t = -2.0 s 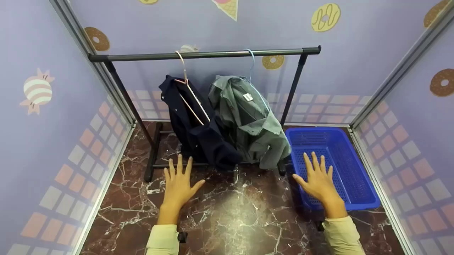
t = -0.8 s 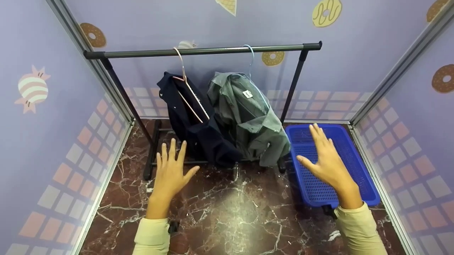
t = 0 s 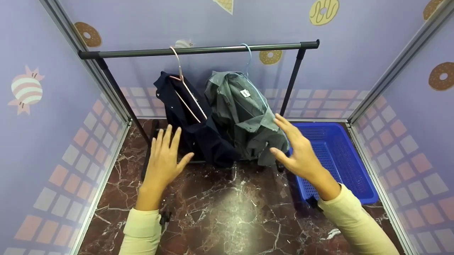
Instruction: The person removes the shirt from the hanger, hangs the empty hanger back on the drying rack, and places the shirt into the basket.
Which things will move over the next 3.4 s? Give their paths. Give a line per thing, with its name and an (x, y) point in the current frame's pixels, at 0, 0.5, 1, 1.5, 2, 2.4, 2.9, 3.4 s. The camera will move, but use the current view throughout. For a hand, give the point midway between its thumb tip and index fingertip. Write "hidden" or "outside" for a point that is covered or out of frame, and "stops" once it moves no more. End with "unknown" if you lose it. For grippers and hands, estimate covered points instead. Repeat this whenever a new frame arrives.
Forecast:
navy blue shirt: (196, 125) (196, 125) (196, 125) (196, 125) (192, 125) (195, 126) (201, 123) (209, 123)
pink hanger: (188, 94) (188, 94) (188, 94) (188, 94) (186, 96) (189, 95) (199, 90) (209, 95)
left hand: (184, 138) (181, 129) (178, 123) (178, 120) (176, 120) (177, 116) (176, 102) (172, 95)
right hand: (269, 131) (238, 121) (218, 113) (204, 115) (209, 116) (216, 112) (226, 109) (238, 116)

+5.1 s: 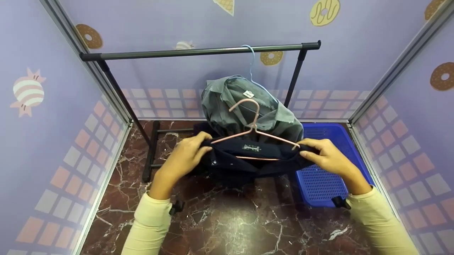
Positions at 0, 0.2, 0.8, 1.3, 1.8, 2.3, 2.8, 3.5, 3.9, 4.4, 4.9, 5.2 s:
pink hanger: (254, 142) (257, 144) (259, 151) (257, 151) (257, 150) (256, 147) (253, 147) (249, 149) (249, 149) (248, 148) stops
left hand: (209, 141) (213, 143) (217, 150) (216, 150) (219, 147) (223, 142) (228, 139) (239, 137) (243, 136) (241, 136) (239, 135) (237, 134)
right hand: (294, 148) (295, 148) (295, 155) (293, 156) (292, 155) (292, 153) (289, 153) (285, 154) (284, 154) (281, 150) (282, 153) (288, 152)

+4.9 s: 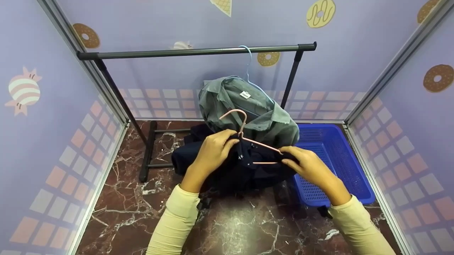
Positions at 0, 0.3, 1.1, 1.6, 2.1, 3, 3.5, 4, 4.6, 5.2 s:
navy blue shirt: (236, 166) (234, 166) (234, 166) (236, 170) (236, 172) (237, 172) (236, 171) (235, 171) (235, 171) (234, 175)
pink hanger: (243, 147) (241, 146) (238, 146) (240, 146) (244, 148) (248, 148) (249, 148) (260, 142) (266, 141) (279, 134)
left hand: (235, 135) (234, 134) (228, 133) (231, 135) (236, 136) (240, 136) (237, 136) (225, 134) (214, 136) (214, 146)
right hand: (279, 153) (284, 152) (290, 157) (285, 160) (278, 155) (270, 157) (277, 157) (288, 153) (297, 152) (308, 149)

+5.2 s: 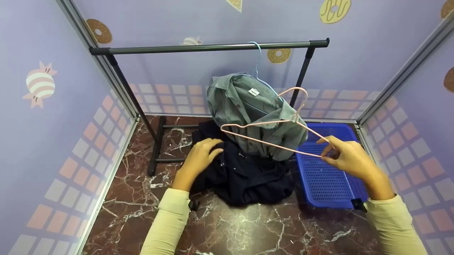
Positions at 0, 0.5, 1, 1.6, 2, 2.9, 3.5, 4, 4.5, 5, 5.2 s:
pink hanger: (287, 132) (286, 130) (280, 128) (276, 131) (273, 133) (265, 135) (259, 119) (234, 101) (211, 89) (200, 87) (197, 88)
left hand: (221, 143) (219, 146) (212, 141) (190, 113) (175, 84) (159, 48) stops
right hand: (317, 149) (309, 147) (305, 148) (303, 151) (300, 153) (294, 154) (287, 143) (265, 125) (243, 111) (231, 107) (229, 109)

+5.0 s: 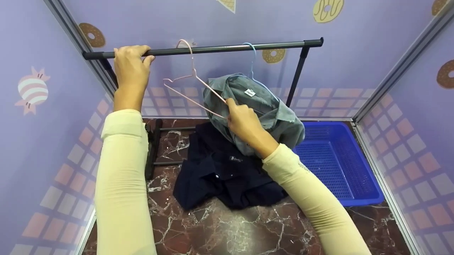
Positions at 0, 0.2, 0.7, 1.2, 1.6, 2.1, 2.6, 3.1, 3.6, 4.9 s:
pink hanger: (195, 89) (193, 90) (187, 93) stops
left hand: (152, 50) (152, 50) (151, 50) (151, 50) (151, 54) (156, 85) (164, 116) (177, 135) (190, 149) (208, 146)
right hand: (228, 109) (225, 110) (225, 117) (232, 120) (244, 127) (259, 139) (262, 152) (264, 163) (265, 166) (256, 172)

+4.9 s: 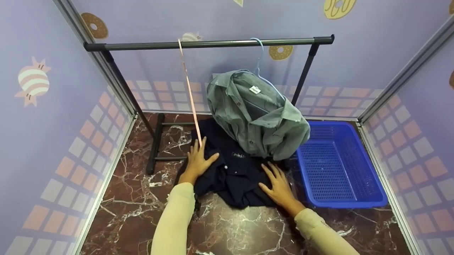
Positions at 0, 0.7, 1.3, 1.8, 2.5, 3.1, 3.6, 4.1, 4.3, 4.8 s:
navy blue shirt: (233, 172) (233, 171) (234, 171) (234, 172) (239, 173) (243, 177) (243, 180) (248, 180) (252, 179) (267, 174)
left hand: (210, 142) (220, 140) (218, 143) (219, 143) (228, 148) (235, 156) (239, 158) (241, 156) (245, 155) (261, 152)
right hand: (258, 170) (259, 170) (260, 169) (260, 169) (266, 163) (263, 161) (252, 162) (254, 159) (258, 158) (277, 153)

